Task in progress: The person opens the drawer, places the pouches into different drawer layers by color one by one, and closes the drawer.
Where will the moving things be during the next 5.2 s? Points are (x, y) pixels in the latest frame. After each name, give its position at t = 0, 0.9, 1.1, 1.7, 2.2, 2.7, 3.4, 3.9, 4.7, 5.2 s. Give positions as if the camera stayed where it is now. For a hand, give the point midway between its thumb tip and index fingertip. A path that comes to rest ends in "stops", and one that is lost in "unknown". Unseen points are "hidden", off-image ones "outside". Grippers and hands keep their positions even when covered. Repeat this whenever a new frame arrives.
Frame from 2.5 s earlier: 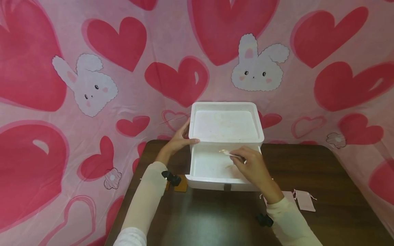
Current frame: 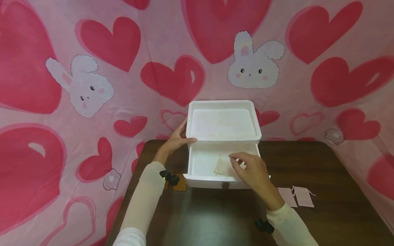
white plastic drawer with tab handle: (225, 167) (225, 167) (225, 167) (225, 167) (225, 167) (225, 167) (227, 167) (226, 166) (225, 158) (224, 154)
right hand: (232, 159) (237, 178) (235, 184) (229, 199) (226, 196) (224, 200) (221, 192) (221, 190) (221, 171) (220, 161)

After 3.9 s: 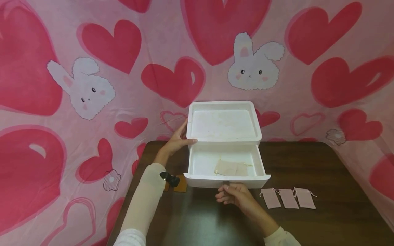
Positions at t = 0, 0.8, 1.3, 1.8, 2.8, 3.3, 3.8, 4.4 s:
white plastic drawer with tab handle: (226, 167) (225, 160) (224, 155) (225, 150) stops
right hand: (221, 191) (221, 172) (220, 162) (219, 155) (218, 157) (219, 166) stops

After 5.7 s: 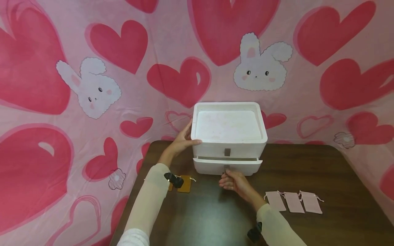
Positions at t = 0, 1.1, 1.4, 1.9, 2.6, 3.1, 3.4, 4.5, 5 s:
white plastic drawer with tab handle: (227, 166) (229, 172) (229, 174) (228, 177) stops
right hand: (224, 176) (226, 192) (227, 197) (225, 206) (228, 211) (228, 210) (229, 212) (258, 194) (278, 178)

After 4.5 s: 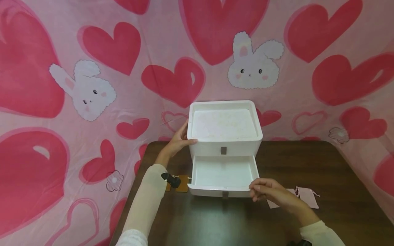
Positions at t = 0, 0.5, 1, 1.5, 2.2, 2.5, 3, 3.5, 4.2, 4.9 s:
pink drawstring pouch: (273, 203) (273, 203) (273, 203) (273, 203) (273, 203) (273, 203) (273, 197) (272, 198) (273, 199) (275, 190)
right hand: (254, 191) (273, 175) (279, 175) (277, 182) (274, 194) (274, 197) (273, 199) (273, 201) (274, 201) (277, 191)

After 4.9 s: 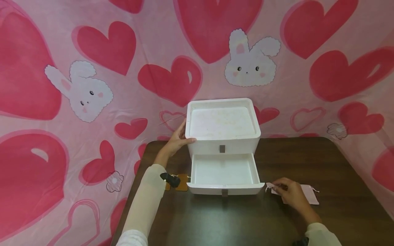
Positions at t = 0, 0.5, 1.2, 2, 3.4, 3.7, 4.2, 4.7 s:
pink drawstring pouch: (273, 188) (276, 177) (269, 167) (246, 166) (241, 175) stops
right hand: (275, 189) (279, 177) (271, 168) (244, 166) (243, 166) (244, 165) (248, 164) (256, 164)

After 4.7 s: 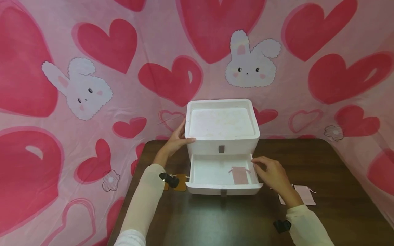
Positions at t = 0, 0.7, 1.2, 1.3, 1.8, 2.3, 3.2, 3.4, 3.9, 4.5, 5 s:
right hand: (255, 164) (265, 165) (275, 167) (277, 167) (286, 171) (289, 182) (283, 195) (284, 195) (283, 195) (284, 200) (284, 201)

